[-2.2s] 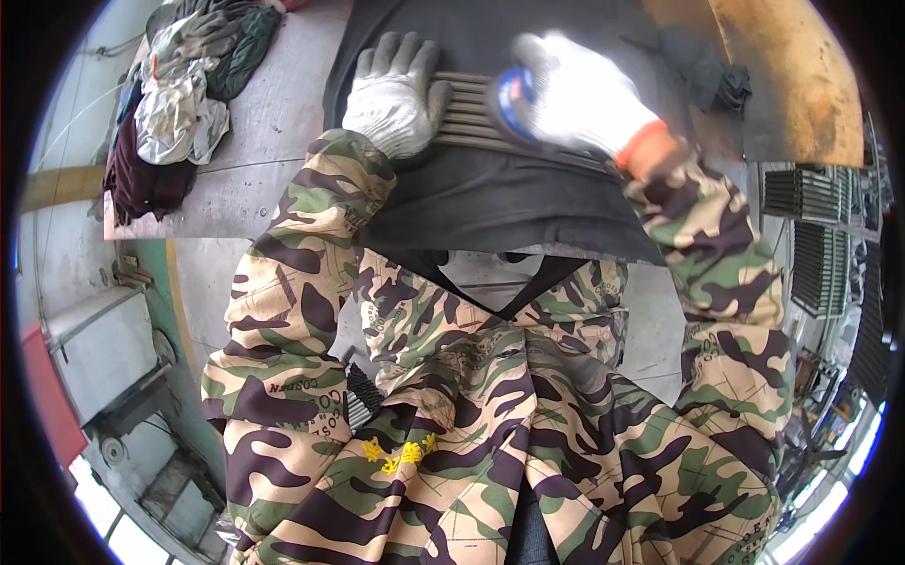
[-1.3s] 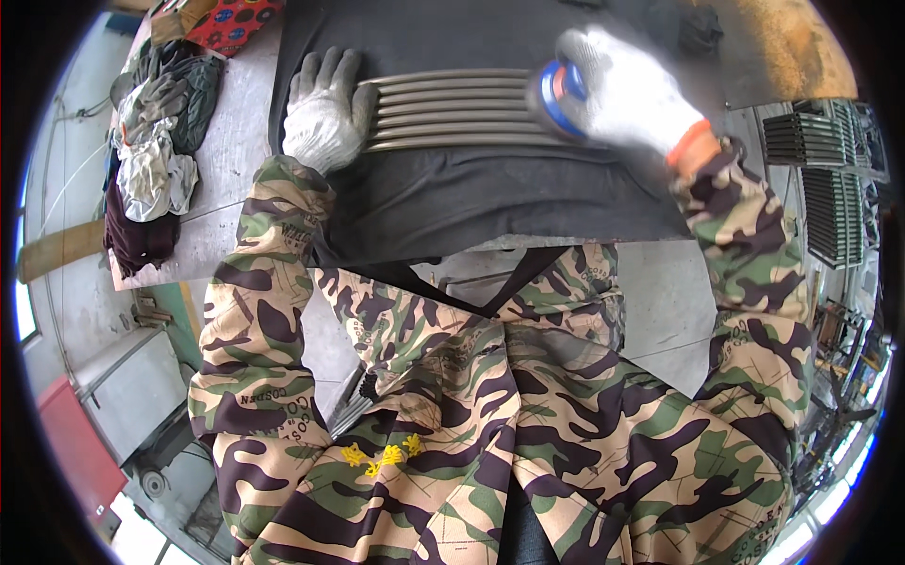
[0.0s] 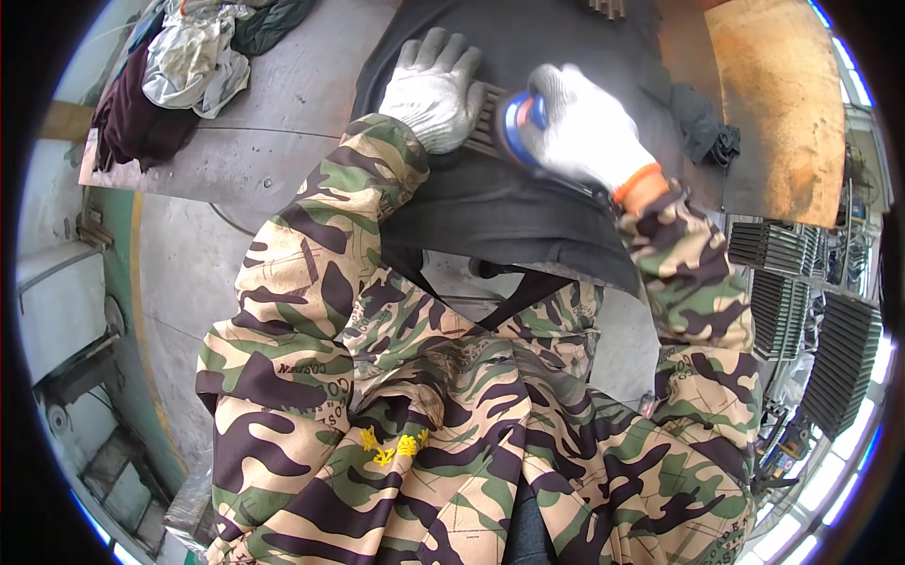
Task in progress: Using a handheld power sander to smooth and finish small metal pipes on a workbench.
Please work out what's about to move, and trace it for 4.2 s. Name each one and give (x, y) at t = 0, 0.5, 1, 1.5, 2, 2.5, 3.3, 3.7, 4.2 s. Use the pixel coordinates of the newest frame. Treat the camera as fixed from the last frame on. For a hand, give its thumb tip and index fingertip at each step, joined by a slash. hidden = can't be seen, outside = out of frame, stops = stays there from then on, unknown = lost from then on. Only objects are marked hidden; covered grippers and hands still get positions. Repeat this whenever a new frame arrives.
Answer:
blue and orange power sander: (525, 124) (601, 103) (534, 105) (497, 97) (517, 112) (482, 115) (574, 72) (676, 151) hidden
bunch of small metal pipes: (489, 120) (511, 137) hidden hidden hidden hidden hidden (496, 140) (511, 144)
left hand: (481, 86)/(480, 51) (574, 283)/(606, 241) unknown
right hand: (539, 112)/(547, 90) (618, 96)/(631, 75) (527, 103)/(539, 72) (516, 94)/(525, 68) (529, 110)/(539, 81) (500, 112)/(503, 81) (577, 63)/(594, 47) (681, 144)/(691, 131) (645, 145)/(666, 124)

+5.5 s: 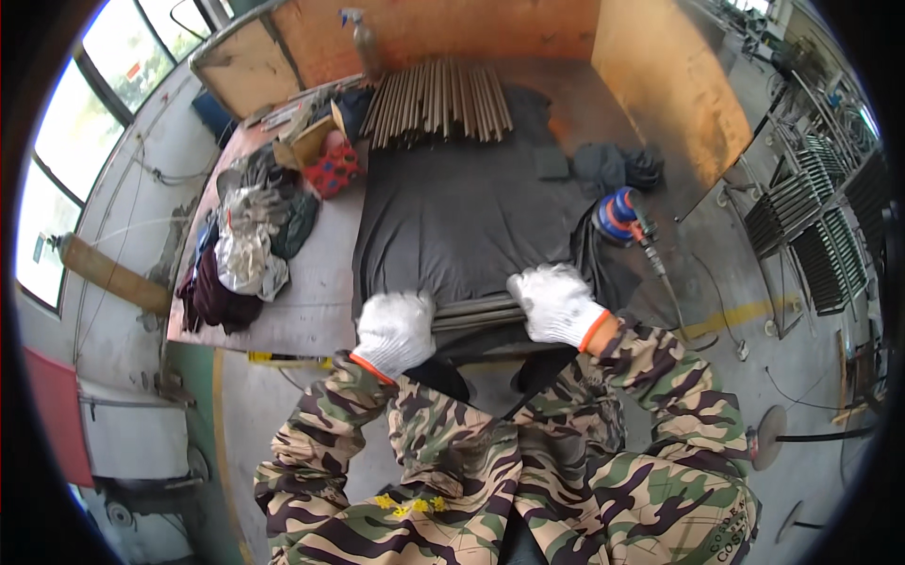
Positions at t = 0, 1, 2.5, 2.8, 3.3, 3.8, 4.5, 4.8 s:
blue and orange power sander: (618, 216) (618, 216) (618, 216) (618, 216) (618, 216) (618, 216) (622, 221) (626, 197)
bunch of small metal pipes: (477, 314) (559, 186) (466, 269) (468, 266) (469, 262) (466, 263) (470, 263) (473, 256)
left hand: (416, 326)/(414, 310) (455, 303)/(425, 244) (430, 301)/(403, 244) (432, 292)/(404, 234) (435, 285)/(405, 221) (433, 265)/(406, 214) (430, 284)/(401, 235) (430, 262)/(400, 224)
right hand: (529, 308)/(521, 293) (504, 221)/(506, 200) (527, 286)/(531, 229) (525, 272)/(529, 216) (520, 258)/(524, 206) (513, 243)/(517, 195) (619, 200)/(632, 183) (627, 179)/(635, 168)

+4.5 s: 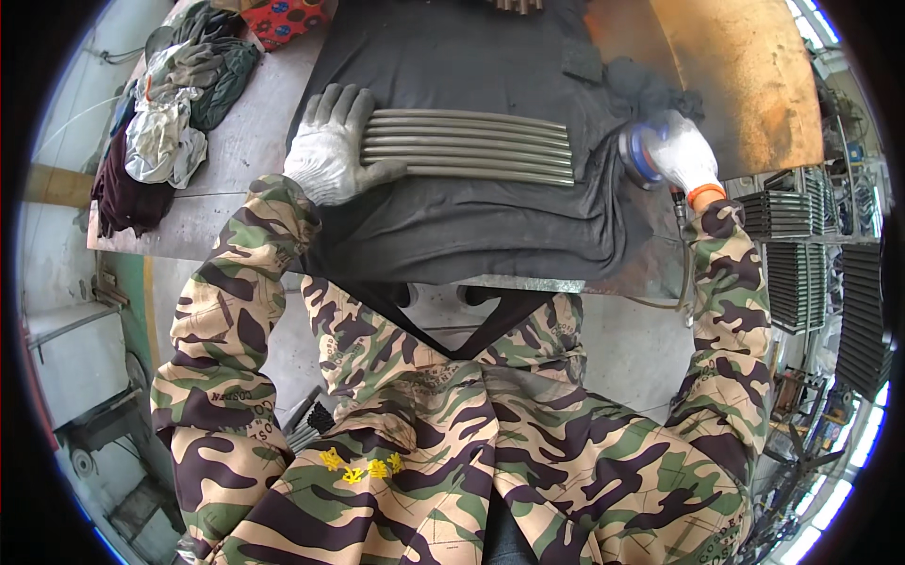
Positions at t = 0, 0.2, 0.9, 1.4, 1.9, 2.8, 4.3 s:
blue and orange power sander: (643, 151) (672, 132) (558, 143) (552, 140) (547, 143) (494, 134) (550, 134)
bunch of small metal pipes: (452, 144) (458, 136) (454, 131) (450, 136) (456, 131) (440, 117) (456, 128)
left hand: (394, 162)/(367, 94) (399, 135)/(368, 79) (414, 123)/(379, 71) (414, 123)/(381, 78) (413, 111)/(389, 68) (400, 87)/(367, 56) (387, 116)/(387, 90)
right hand: (650, 128)/(665, 117) (680, 115)/(688, 107) (555, 127)/(568, 106) (551, 119)/(562, 99) (548, 124)/(560, 105) (494, 113)/(508, 90) (559, 107)/(569, 90)

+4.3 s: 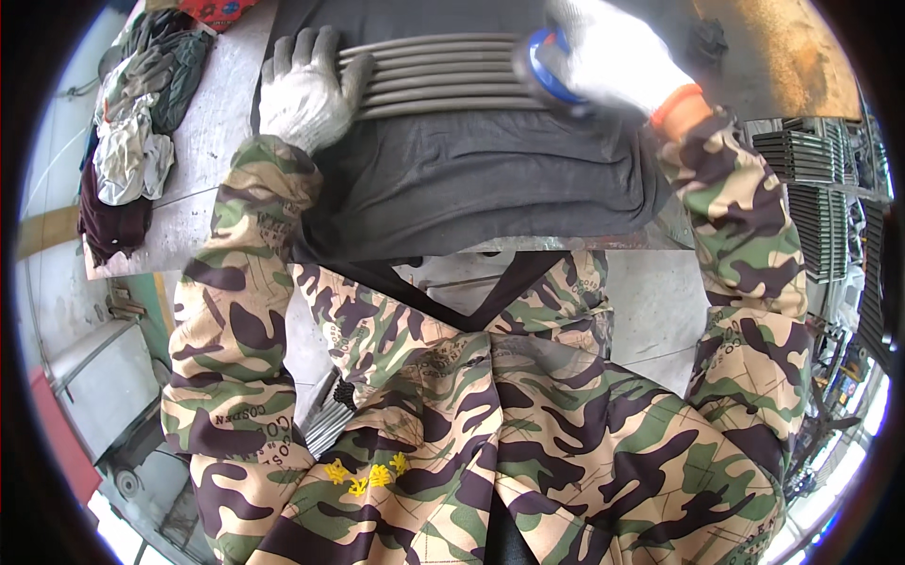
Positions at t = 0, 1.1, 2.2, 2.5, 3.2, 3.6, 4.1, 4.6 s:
blue and orange power sander: (549, 68) (542, 82) (465, 66) (452, 81) (445, 52) (450, 72) (543, 53) (563, 70)
bunch of small metal pipes: (438, 73) (432, 90) (420, 90) (413, 90) (408, 88) (413, 89) (439, 78) (441, 80)
left hand: (356, 75)/(352, 47) (381, 82)/(352, 37) (375, 71)/(353, 36) (370, 62)/(355, 28) (354, 61)/(341, 27) (362, 63)/(347, 28) (353, 58)/(341, 25) (331, 59)/(333, 43)
right hand: (555, 36)/(565, 16) (541, 62)/(547, 34) (459, 51)/(462, 22) (443, 69)/(449, 39) (429, 32)/(439, 3) (443, 49)/(453, 22) (546, 27)/(552, 13) (577, 46)/(583, 34)

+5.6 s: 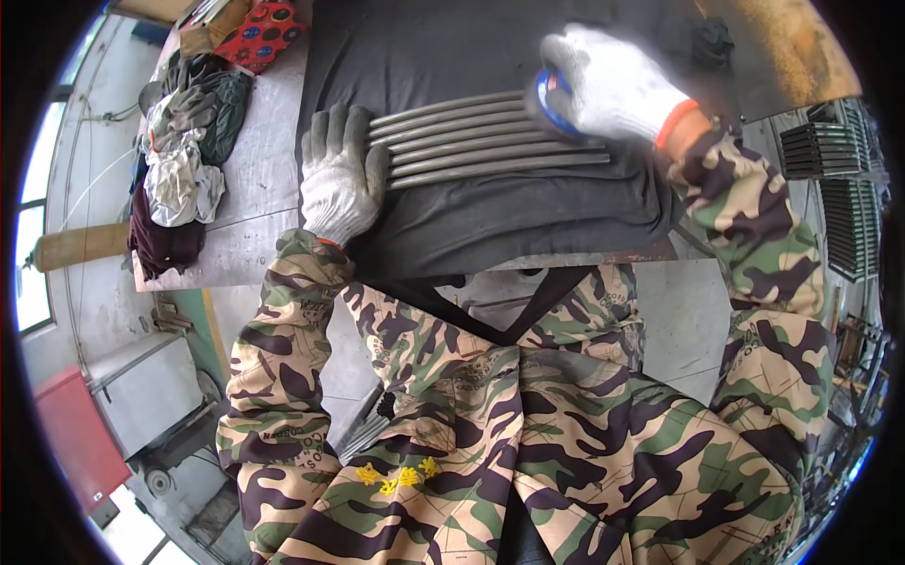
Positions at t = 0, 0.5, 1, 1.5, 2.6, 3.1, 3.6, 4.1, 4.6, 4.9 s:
blue and orange power sander: (554, 100) (529, 114) (497, 126) (474, 113) (560, 89) (552, 105) (562, 92) (572, 100) (562, 89) (561, 86)
bunch of small metal pipes: (460, 137) (457, 139) (444, 142) (438, 134) (466, 119) (465, 128) (465, 120) (472, 117) (479, 100) (481, 115)
left hand: (380, 151)/(364, 111) (391, 147)/(375, 107) (406, 140)/(385, 99) (400, 116)/(381, 88) (387, 95)/(366, 68) (431, 153)/(405, 88) (438, 114)/(411, 77) (467, 149)/(447, 75) (475, 83)/(438, 40) (473, 108)/(447, 71)
right hand: (558, 83)/(562, 64) (534, 92)/(535, 71) (498, 110)/(493, 85) (464, 97)/(468, 73) (560, 77)/(563, 57) (554, 83)/(549, 62) (559, 75)/(556, 51) (570, 78)/(570, 61) (556, 68)/(562, 48) (561, 66)/(558, 48)

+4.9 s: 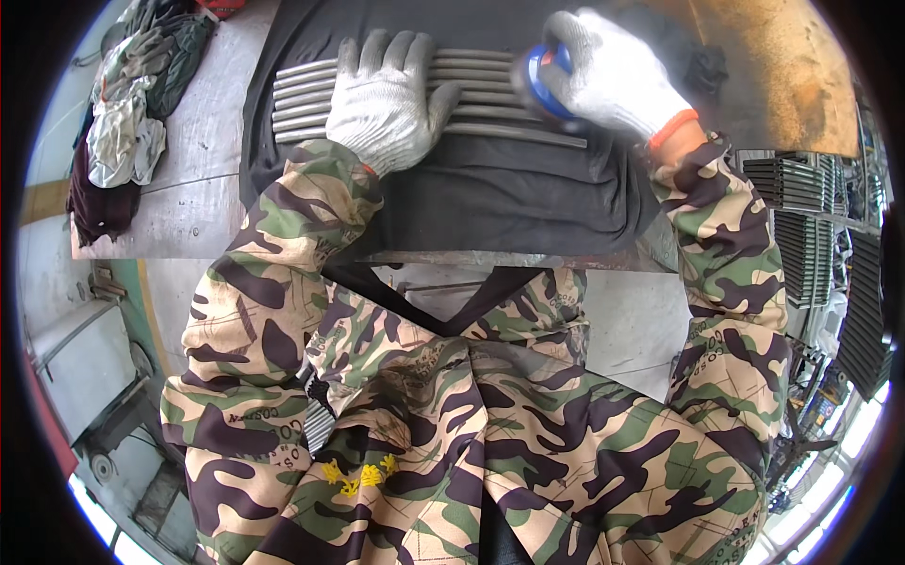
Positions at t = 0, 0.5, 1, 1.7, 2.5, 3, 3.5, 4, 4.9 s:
blue and orange power sander: (547, 78) (552, 78) (553, 95) (531, 64) (458, 68) (436, 90) (539, 76) (556, 93) (571, 89)
bunch of small metal pipes: (455, 93) (450, 87) (440, 89) (426, 96) (415, 94) (399, 99) (434, 93) (434, 86) (444, 80)
left hand: (449, 84)/(429, 41) (454, 80)/(443, 30) (394, 75)/(373, 39) (367, 90)/(346, 42) (368, 81)/(353, 37) (363, 85)/(351, 41) (369, 77)/(355, 37) (355, 62)/(343, 26) (357, 53)/(342, 17)
right hand: (553, 58)/(553, 39) (555, 58)/(560, 41) (551, 81)/(557, 56) (528, 46)/(535, 27) (450, 49)/(458, 25) (430, 71)/(436, 42) (538, 57)/(542, 36) (563, 76)/(563, 59) (579, 76)/(577, 55)

